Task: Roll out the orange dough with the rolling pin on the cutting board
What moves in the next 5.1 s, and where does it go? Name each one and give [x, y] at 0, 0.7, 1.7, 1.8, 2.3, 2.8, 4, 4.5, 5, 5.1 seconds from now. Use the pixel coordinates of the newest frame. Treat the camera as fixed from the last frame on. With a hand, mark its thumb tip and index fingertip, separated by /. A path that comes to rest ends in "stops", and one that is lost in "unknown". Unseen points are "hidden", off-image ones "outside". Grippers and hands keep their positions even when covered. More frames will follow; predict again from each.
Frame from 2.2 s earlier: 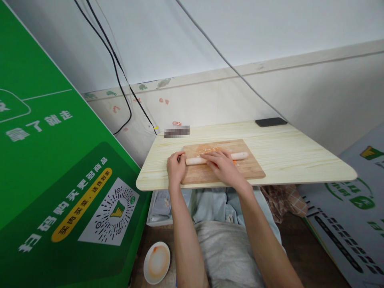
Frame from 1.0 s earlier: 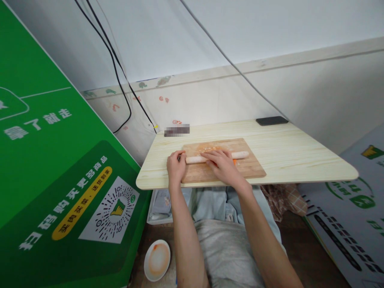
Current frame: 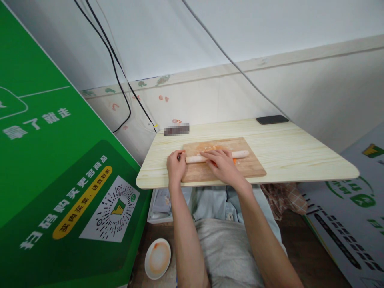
right hand: [208, 160]/[199, 154] [209, 160]/[199, 154] [202, 167]/[199, 154] [202, 164]/[199, 153] [202, 169]/[199, 155] [201, 167]/[199, 154] [201, 167]/[198, 156] [200, 164]/[198, 155] stops

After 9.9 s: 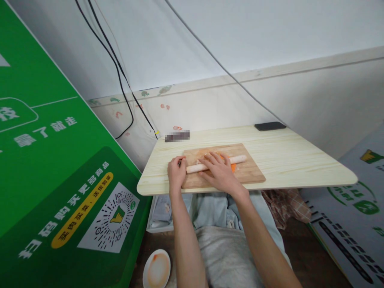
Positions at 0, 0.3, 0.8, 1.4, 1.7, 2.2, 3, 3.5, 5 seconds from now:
wooden rolling pin: [216, 164] [216, 164] [217, 166] [217, 166] [216, 164] [216, 164] [228, 166] [224, 162] [223, 161]
right hand: [201, 171]/[198, 160] [201, 173]/[199, 161] [201, 175]/[199, 162] [201, 175]/[199, 162] [199, 171]/[199, 159] [203, 168]/[197, 163] [215, 169]/[204, 164] [211, 160]/[208, 156] [206, 168]/[208, 155]

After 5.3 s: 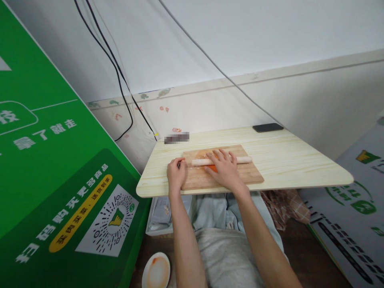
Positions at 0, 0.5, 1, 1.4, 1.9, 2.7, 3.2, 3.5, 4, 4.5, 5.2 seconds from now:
right hand: [206, 165]/[207, 155] [206, 164]/[207, 154] [206, 167]/[207, 155] [206, 173]/[206, 160] [206, 173]/[206, 160] [204, 174]/[204, 160] [204, 176]/[203, 162] [202, 169]/[202, 158] stops

